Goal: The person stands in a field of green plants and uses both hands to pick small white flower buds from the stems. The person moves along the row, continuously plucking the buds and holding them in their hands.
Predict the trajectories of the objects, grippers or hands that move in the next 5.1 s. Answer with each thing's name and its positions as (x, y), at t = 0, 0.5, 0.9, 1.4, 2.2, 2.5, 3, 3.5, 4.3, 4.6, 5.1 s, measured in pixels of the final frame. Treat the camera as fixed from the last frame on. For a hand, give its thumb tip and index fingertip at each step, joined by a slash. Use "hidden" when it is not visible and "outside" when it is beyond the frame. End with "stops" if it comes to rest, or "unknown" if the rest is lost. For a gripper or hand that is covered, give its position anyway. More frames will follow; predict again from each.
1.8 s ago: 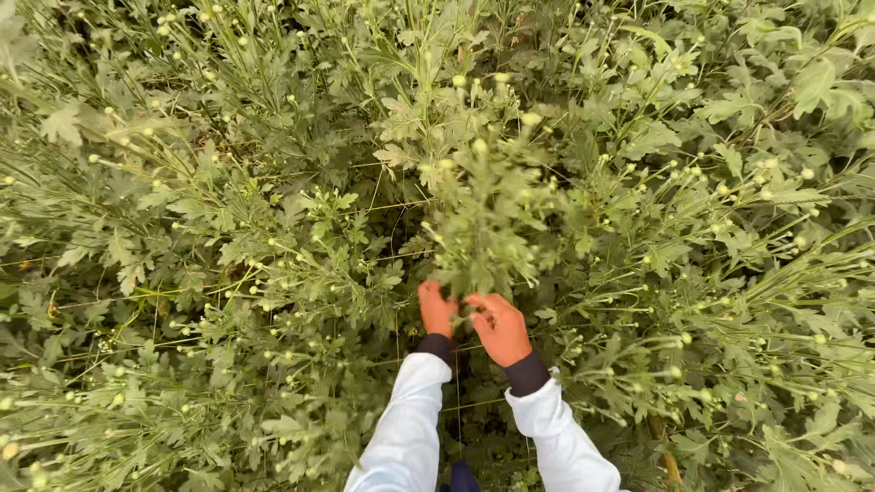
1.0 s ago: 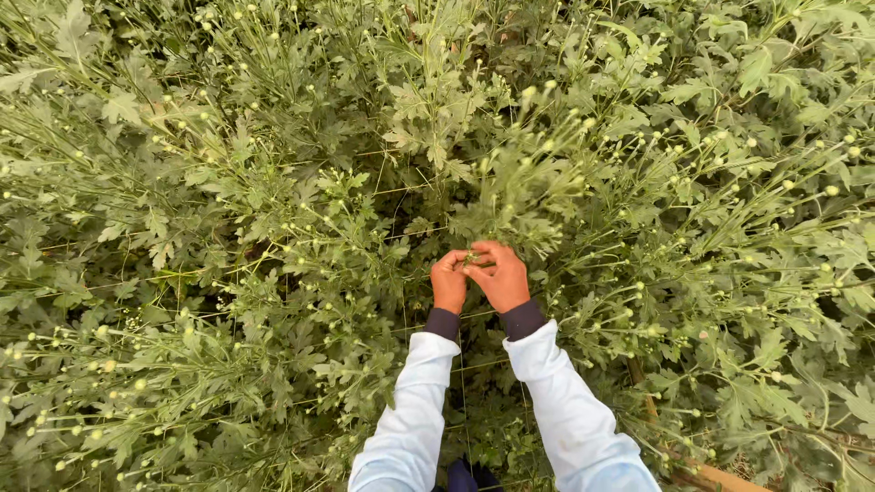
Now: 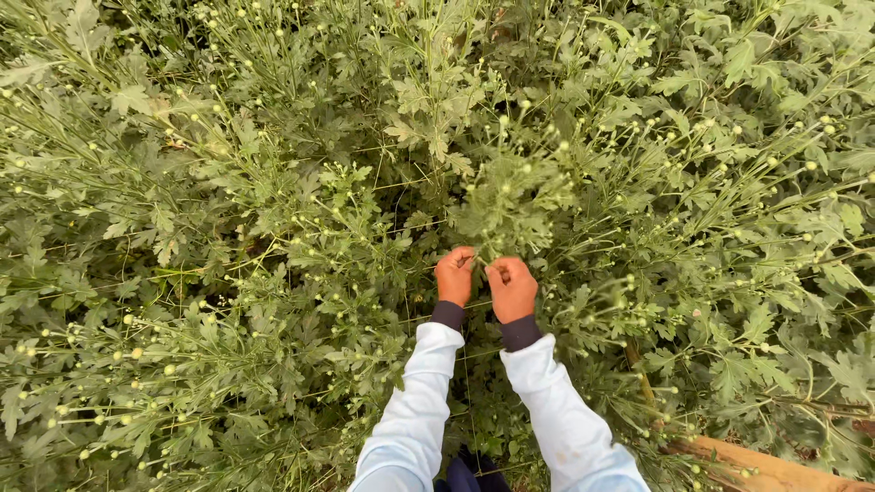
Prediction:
tall leafy stem with buds: (510, 201) (510, 202) (520, 179) (525, 172) (523, 194) (529, 199) (543, 192) (538, 188) (545, 174) (556, 183) (531, 186)
left hand: (472, 260)/(475, 252) (470, 269)/(479, 255) (488, 250)/(493, 232) (493, 236)/(496, 227) (494, 252)/(496, 248) (493, 259)/(499, 253) (493, 264)/(497, 253) (499, 220)/(491, 208) (480, 225)/(482, 227) (487, 229)/(490, 229) (478, 236)/(486, 240)
right hand: (491, 266)/(490, 264) (483, 270)/(477, 261) (506, 260)/(503, 258) (504, 240)/(511, 241) (524, 268)/(521, 274) (515, 262)/(512, 254) (500, 269)/(497, 259) (508, 267)/(506, 269) (496, 237)/(504, 198) (527, 231)/(540, 194) (490, 232)/(490, 234)

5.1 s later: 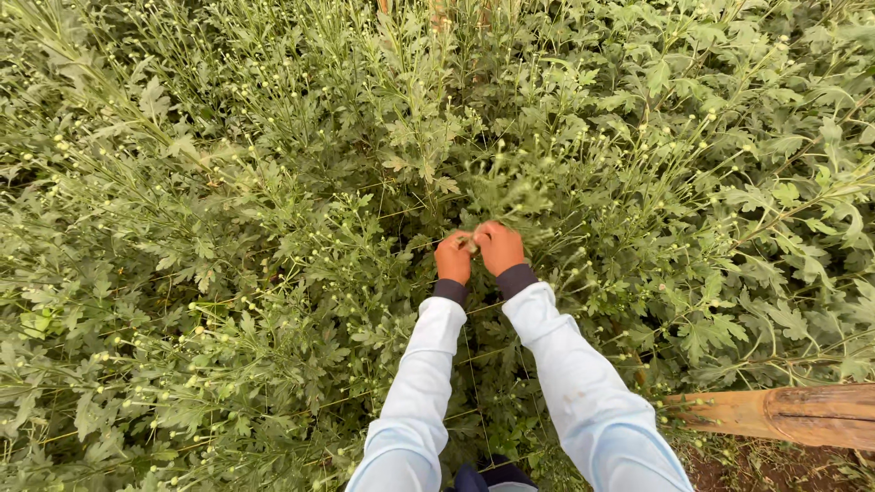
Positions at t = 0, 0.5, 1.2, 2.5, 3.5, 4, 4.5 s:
tall leafy stem with buds: (506, 191) (507, 195) (489, 164) (479, 202) (482, 190) (490, 198) (492, 203)
left hand: (467, 239)/(475, 242) (471, 240)/(478, 239) (498, 229)/(495, 211) (491, 260)/(501, 253) (479, 247)/(472, 229) (484, 244)/(485, 245) (483, 248)/(479, 250)
right hand: (475, 232)/(476, 234) (475, 239)/(478, 247) (528, 244)/(526, 233) (523, 261)/(518, 260) (505, 262)/(504, 270) (495, 251)/(499, 268) (490, 268)/(486, 265)

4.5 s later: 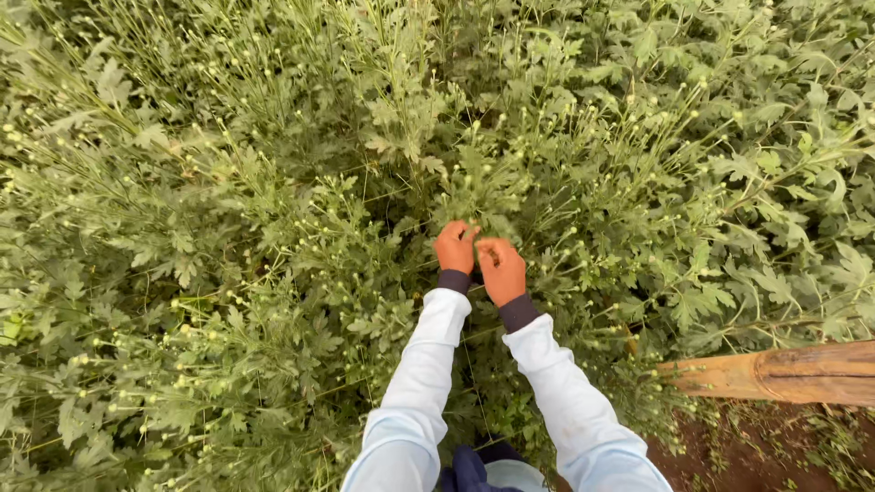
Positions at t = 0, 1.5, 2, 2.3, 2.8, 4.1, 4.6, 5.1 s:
tall leafy stem with buds: (481, 184) (461, 192) (419, 197) (412, 211) (415, 218) (429, 246) (429, 261) (434, 263)
left hand: (474, 230)/(470, 233) (455, 222)/(457, 216) (430, 225)/(430, 242) (429, 232)/(412, 233) (426, 240)/(417, 251) (441, 262)/(438, 274) (436, 263)/(438, 278) (445, 271)/(446, 283)
right hand: (483, 251)/(479, 248) (465, 243)/(468, 261) (453, 233)/(464, 230) (454, 235)/(459, 238) (466, 247)/(466, 257) (464, 262)/(467, 274) (469, 256)/(469, 244) (474, 254)/(474, 260)

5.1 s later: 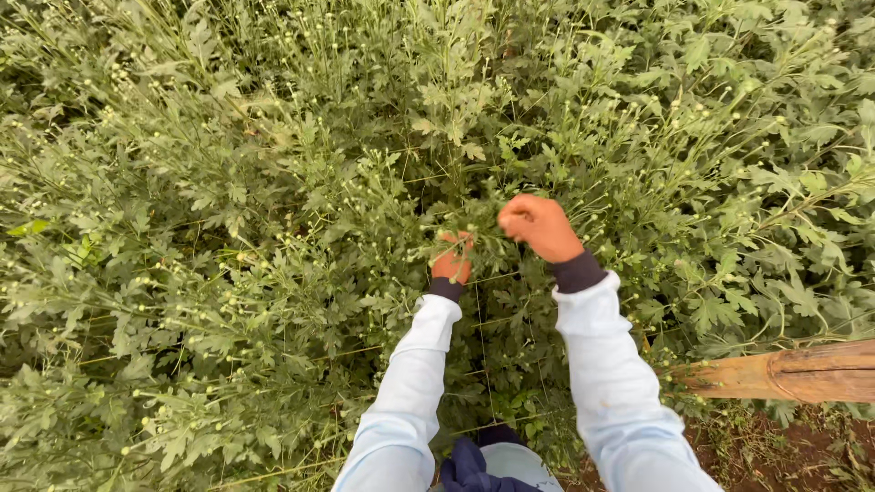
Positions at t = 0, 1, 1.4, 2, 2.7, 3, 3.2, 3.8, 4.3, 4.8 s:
tall leafy stem with buds: (462, 232) (465, 239) (466, 248) (471, 263) (463, 261) (463, 255) (499, 162) stops
left hand: (471, 247)/(470, 260) (444, 252)/(448, 237) (459, 262)/(451, 255) (461, 280)/(466, 262) (470, 277)/(459, 254) (470, 272)/(457, 244) (471, 271)/(460, 241) (520, 276)/(522, 253) (527, 285)/(531, 280) (521, 291)/(527, 290)
right hand: (502, 222)/(501, 228) (502, 210)/(498, 213) (486, 215)/(483, 213) (484, 236)/(500, 255) (498, 229)/(493, 227) (500, 248)/(492, 241) (510, 276)/(504, 271) (563, 315)/(555, 308) (531, 281)/(540, 272) (539, 283)/(532, 277)

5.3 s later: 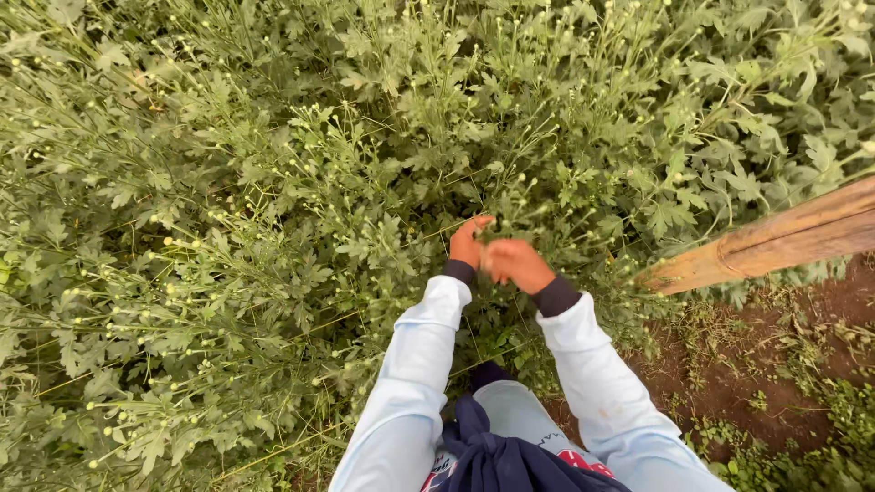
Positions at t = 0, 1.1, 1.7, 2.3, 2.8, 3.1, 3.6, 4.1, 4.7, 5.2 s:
slender stem with buds: (509, 212) (460, 223) (454, 227) (448, 238) (451, 248) (458, 260) (467, 277) (480, 293) (480, 301) (473, 283)
left hand: (481, 238)/(492, 219) (460, 238)/(458, 236) (459, 248)/(456, 244) (459, 251)/(457, 249) (457, 259)/(453, 259) (459, 266)/(457, 264) (450, 262)/(455, 264) (470, 294)/(473, 282) (472, 297)/(475, 285) (436, 268)/(447, 262)
right hand: (487, 259)/(484, 267) (496, 243)/(497, 233) (492, 245)/(491, 242) (472, 266)/(471, 258) (468, 274)/(466, 269) (494, 246)/(483, 238) (488, 244)/(487, 244) (498, 248)/(500, 260) (493, 252)/(484, 258) (494, 240)/(488, 237)

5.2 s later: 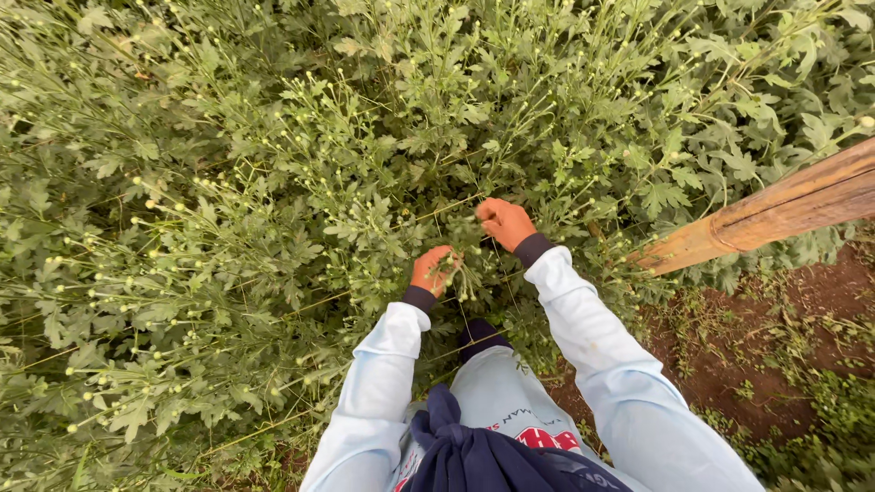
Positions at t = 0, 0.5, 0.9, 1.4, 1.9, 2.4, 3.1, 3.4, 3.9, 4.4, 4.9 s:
slender stem with buds: (465, 264) (475, 278) (479, 288) (463, 241) (495, 191) stops
short stem with buds: hidden hidden hidden hidden (556, 232) (558, 243) (535, 241) (519, 245) (501, 267) (497, 293) (492, 291)
left hand: (429, 249)/(440, 244) (462, 269)/(462, 258) (472, 284)/(467, 271) (458, 260)/(447, 249) (529, 258)/(530, 237) (547, 258)/(546, 253) (541, 264)/(536, 258) (523, 256)/(514, 267) (492, 271)/(484, 272) (502, 292)/(495, 294) (497, 290)/(476, 292)
right hand: (486, 219)/(480, 215) (483, 235)/(469, 239) (486, 240)/(476, 249) (492, 262)/(490, 253) (568, 268)/(573, 258) (558, 267)/(563, 266) (540, 262)/(536, 257) (527, 266)/(525, 263) (533, 263)/(521, 256) (545, 258)/(533, 252) (515, 268)/(514, 266)

